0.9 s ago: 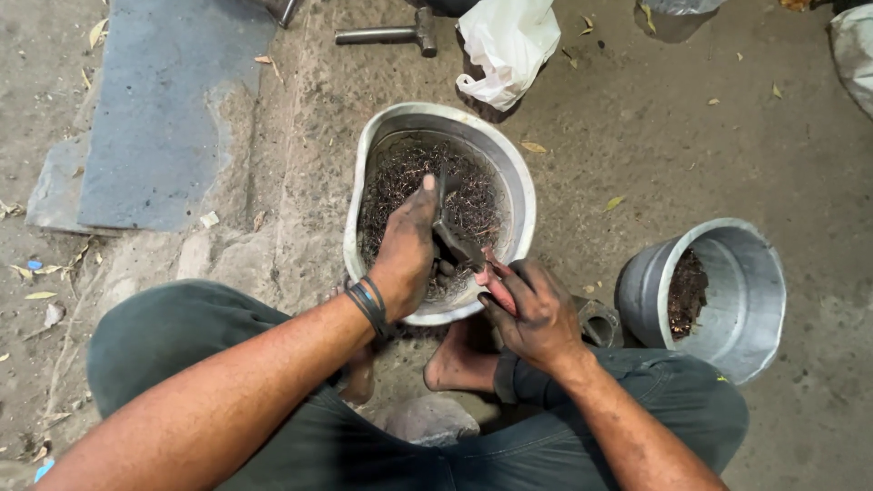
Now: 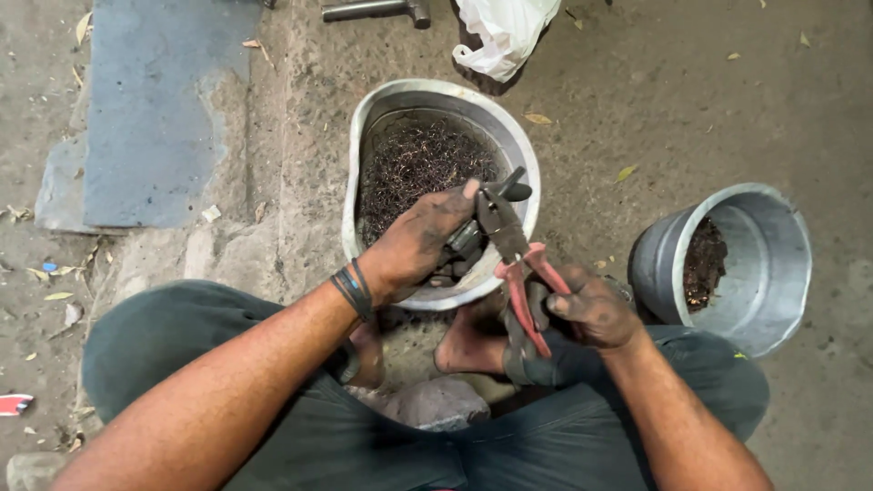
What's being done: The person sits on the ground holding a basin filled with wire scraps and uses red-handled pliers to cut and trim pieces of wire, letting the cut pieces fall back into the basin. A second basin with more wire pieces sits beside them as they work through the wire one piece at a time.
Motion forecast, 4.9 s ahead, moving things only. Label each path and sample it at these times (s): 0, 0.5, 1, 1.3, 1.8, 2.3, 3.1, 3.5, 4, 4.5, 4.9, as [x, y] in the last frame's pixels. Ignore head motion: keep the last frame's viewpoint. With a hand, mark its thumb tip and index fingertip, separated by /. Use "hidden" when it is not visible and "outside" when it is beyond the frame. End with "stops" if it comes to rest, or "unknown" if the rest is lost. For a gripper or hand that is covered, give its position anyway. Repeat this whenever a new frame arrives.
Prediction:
red-handled pliers: [518, 263] [514, 234] [500, 243] [504, 243] [516, 263] [498, 238] [531, 217] [527, 233] [523, 237] [523, 232] [504, 247]
dark metal motor armature with shaft: [468, 235] [466, 213] [456, 203] [456, 209] [482, 233] [475, 194] [460, 187] [463, 182] [460, 193] [457, 191] [443, 204]
left hand: [471, 188]/[505, 221] [455, 159]/[495, 191] [479, 202]/[489, 178] [495, 247]/[478, 163] [504, 282]/[526, 203] [481, 232]/[512, 145] [465, 213]/[479, 127] [459, 209]/[481, 125] [446, 213]/[478, 153] [474, 212]/[472, 153] [466, 227]/[463, 174]
right hand: [560, 304]/[521, 294] [516, 275]/[519, 235] [510, 288]/[500, 266] [499, 284]/[503, 250] [528, 305]/[500, 268] [503, 279]/[501, 258] [535, 267]/[536, 238] [539, 280]/[537, 249] [535, 281]/[534, 246] [525, 276]/[526, 246] [518, 286]/[515, 279]

